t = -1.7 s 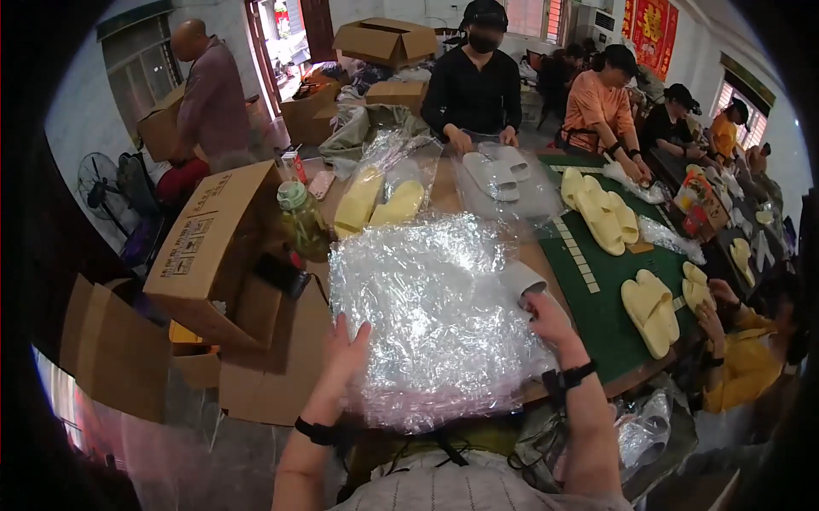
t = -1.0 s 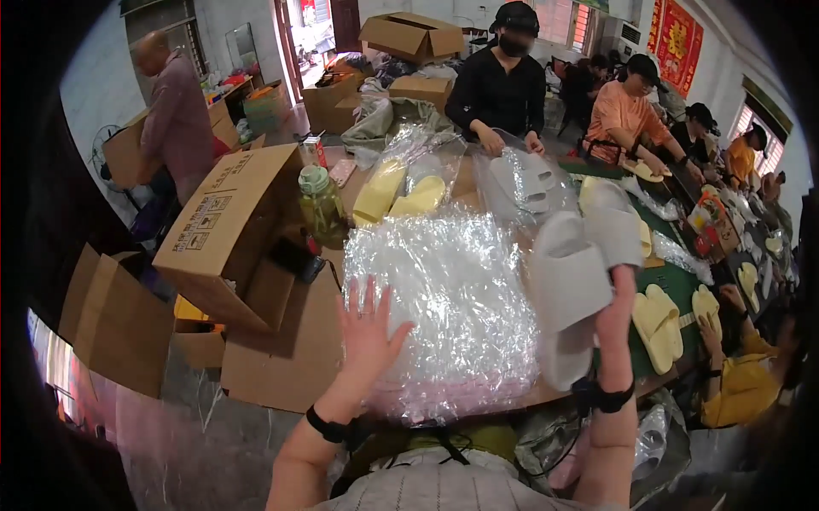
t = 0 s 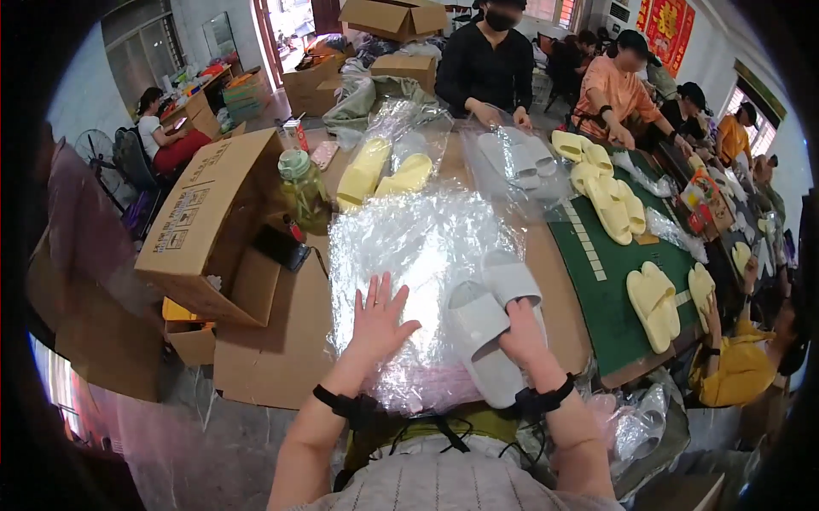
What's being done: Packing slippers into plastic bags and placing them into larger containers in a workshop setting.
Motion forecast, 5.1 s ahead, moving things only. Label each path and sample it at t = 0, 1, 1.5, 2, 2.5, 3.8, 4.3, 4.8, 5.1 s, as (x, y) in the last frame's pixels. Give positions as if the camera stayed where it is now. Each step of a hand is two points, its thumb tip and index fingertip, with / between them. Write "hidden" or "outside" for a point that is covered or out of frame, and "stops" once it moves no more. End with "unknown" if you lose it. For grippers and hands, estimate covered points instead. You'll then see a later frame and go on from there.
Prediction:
pair of grey slippers: (496, 322) (560, 348) (502, 385) (459, 325) (451, 260) (456, 275) (470, 287) (448, 274) (429, 283)
clear plastic bag: (422, 296) (428, 294) (430, 286) (441, 298) (445, 295) (440, 292) (451, 294) (442, 282) (430, 296)
left hand: (418, 324)/(403, 288) (437, 349)/(437, 340) (440, 321)/(438, 311) (458, 337)/(458, 331) (403, 338)/(406, 317) (355, 287)/(353, 283) (389, 286)/(363, 270) (363, 305)/(346, 285) (363, 309)/(355, 296)
right hand: (511, 323)/(514, 301) (564, 361)/(563, 337) (514, 391)/(509, 375) (476, 327)/(478, 316) (434, 282)/(459, 249) (494, 285)/(498, 269) (510, 297)/(515, 285) (509, 282)/(507, 255) (484, 271)/(497, 261)

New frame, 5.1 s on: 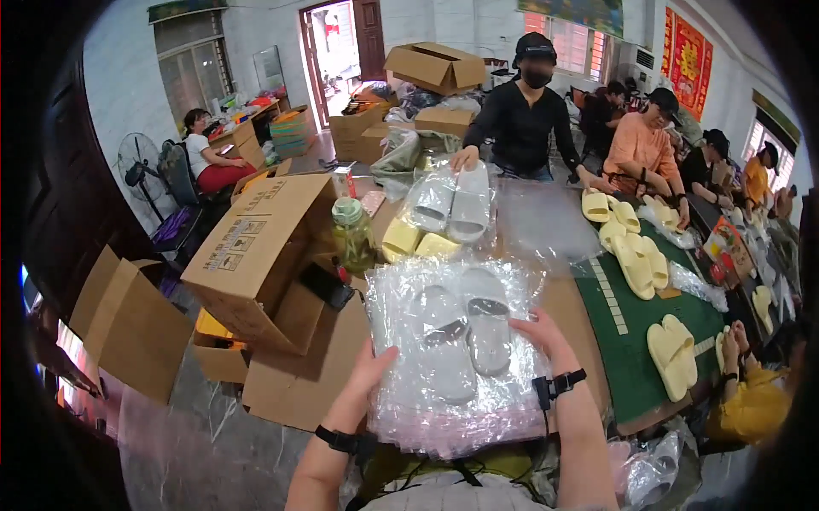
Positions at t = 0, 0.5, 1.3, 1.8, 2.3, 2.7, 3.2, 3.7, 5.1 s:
pair of grey slippers: (463, 330) (482, 321) stops
clear plastic bag: (461, 342) (472, 335) (473, 332) (469, 335) (473, 338) (474, 339) (477, 340) (479, 338) (474, 331)
left hand: (398, 350)/(391, 337) (412, 328)/(393, 315) (422, 380)/(406, 346) (409, 380)/(395, 348) (406, 389)/(413, 372) (400, 403)/(417, 394) (407, 383)/(415, 379) (410, 370)/(408, 355) (445, 390)/(444, 359)
right hand: (513, 322)/(525, 313) (526, 323)/(539, 326) (455, 376)/(453, 344) (493, 367)/(507, 333) (555, 384)/(551, 377) (548, 393)/(541, 386) (551, 378)/(549, 383) (480, 402)/(480, 374) (511, 398)/(524, 373)

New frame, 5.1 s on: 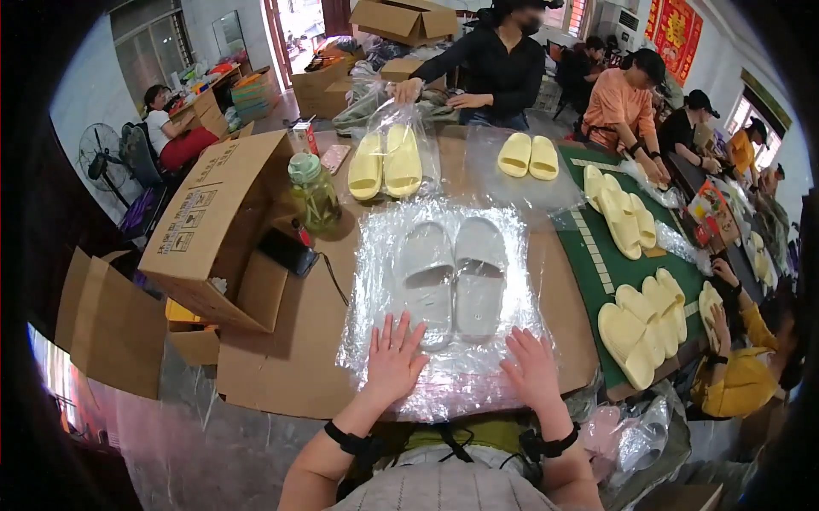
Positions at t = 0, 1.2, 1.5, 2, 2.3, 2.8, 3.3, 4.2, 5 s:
pair of grey slippers: (453, 280) (504, 287) (666, 376) (645, 423) (615, 435) stops
clear plastic bag: (452, 294) (505, 295) (679, 378) (646, 425) (615, 437) stops
pair of yellow slippers: (631, 335) (631, 335) (631, 335) (631, 335) (631, 335) (636, 333) (631, 326) (534, 290) (569, 357)
left hand: (425, 358)/(421, 325) (423, 363)/(397, 320) (414, 361)/(398, 319) (405, 361)/(391, 320) (409, 362)/(392, 320) (415, 365)/(395, 324) (427, 360)/(401, 324) (436, 355)/(404, 321) (443, 356)/(433, 337)
right hand: (497, 365)/(509, 338) (495, 286)/(502, 287) (635, 390)/(641, 382) (620, 436)/(619, 438) (596, 429)/(595, 429) (651, 361)/(656, 358) (639, 334)/(638, 328) (540, 282)/(548, 282) (572, 367)/(581, 341)

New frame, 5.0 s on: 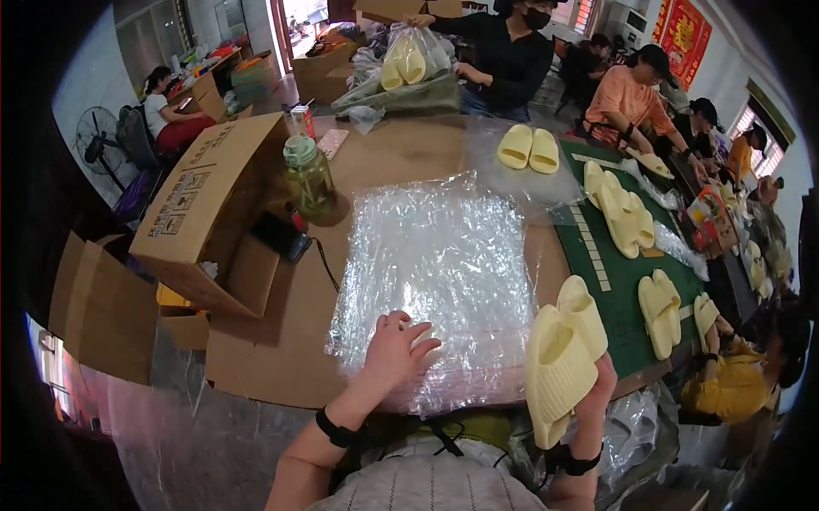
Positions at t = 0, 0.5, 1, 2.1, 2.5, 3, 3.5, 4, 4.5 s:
pair of yellow slippers: (566, 355) (539, 369) (484, 401) (487, 372) (442, 318) (440, 313) (444, 301) (465, 284) (471, 266)
clear plastic bag: (435, 294) (435, 293) (438, 293) (436, 297) (432, 295) (439, 299) (444, 299) (457, 295) (465, 290)
left hand: (435, 348)/(425, 328) (446, 351)/(433, 330) (443, 343)/(436, 331) (462, 346)/(464, 339) (469, 361)/(476, 354) (464, 366)/(472, 361) (467, 372)/(473, 369) (421, 346)/(413, 311) (426, 383)/(430, 331)
right hand: (567, 365)/(577, 339) (543, 376)/(553, 351) (501, 409)/(493, 385) (488, 370)/(493, 356) (449, 320)/(449, 310) (442, 319)/(441, 313) (436, 321)/(440, 309) (468, 278)/(480, 281) (473, 258)/(485, 263)

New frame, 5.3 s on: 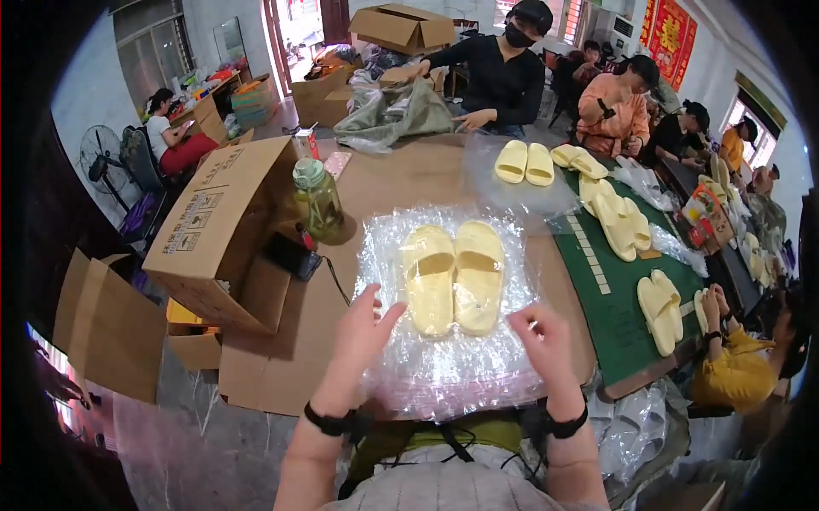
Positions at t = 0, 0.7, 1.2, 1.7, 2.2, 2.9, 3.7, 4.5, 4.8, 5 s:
pair of yellow slippers: (453, 277) (458, 290) (455, 297) stops
left hand: (400, 309)/(377, 288) (407, 293)/(407, 261) (385, 373)/(404, 350) (390, 391)/(396, 387) (390, 377)/(386, 374) (424, 384)/(435, 358) (427, 386)/(430, 352) unknown
right hand: (503, 331)/(503, 325) (529, 359)/(509, 345) (552, 369)/(545, 353) (534, 378)/(525, 367) (534, 367)/(529, 364) (518, 360)/(531, 336) (534, 386)/(538, 361) (492, 396)/(488, 374) (516, 387)/(514, 371) (501, 352)/(503, 338)

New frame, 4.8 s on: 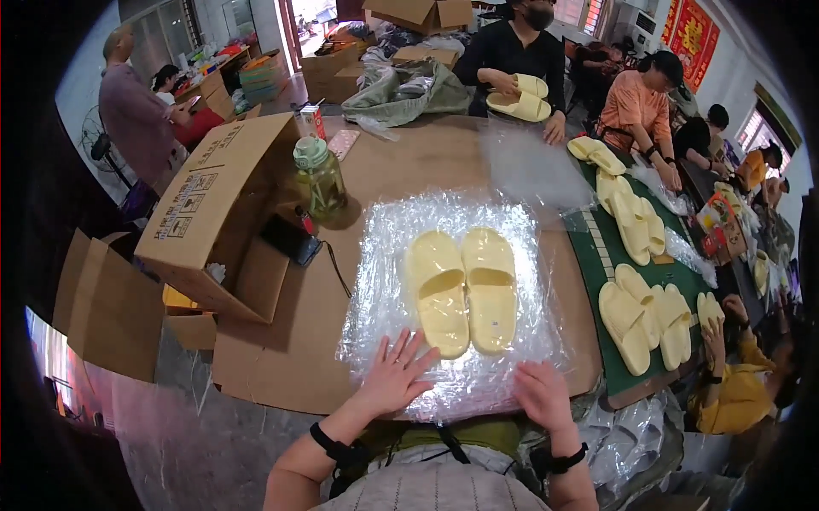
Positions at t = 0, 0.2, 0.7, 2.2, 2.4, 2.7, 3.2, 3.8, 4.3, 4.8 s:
pair of yellow slippers: (462, 290) (462, 290) (453, 283) (635, 434) (619, 443) (621, 443) (632, 451) stops
clear plastic bag: (462, 299) (462, 299) (459, 290) (632, 435) (618, 444) (621, 444) (632, 454) stops
pair of yellow slippers: (628, 316) (628, 316) (628, 316) (628, 316) (628, 316) (628, 316) (624, 310) (607, 327) (621, 331) (597, 359)
right hand: (518, 391)/(516, 375) (505, 356)/(509, 342) (442, 284)/(461, 285) (627, 435)/(628, 442) (607, 447)/(608, 453) (606, 450)/(607, 456) (638, 346)/(644, 334) (611, 327)/(621, 328) (627, 332)/(630, 341) (606, 367)/(610, 358)

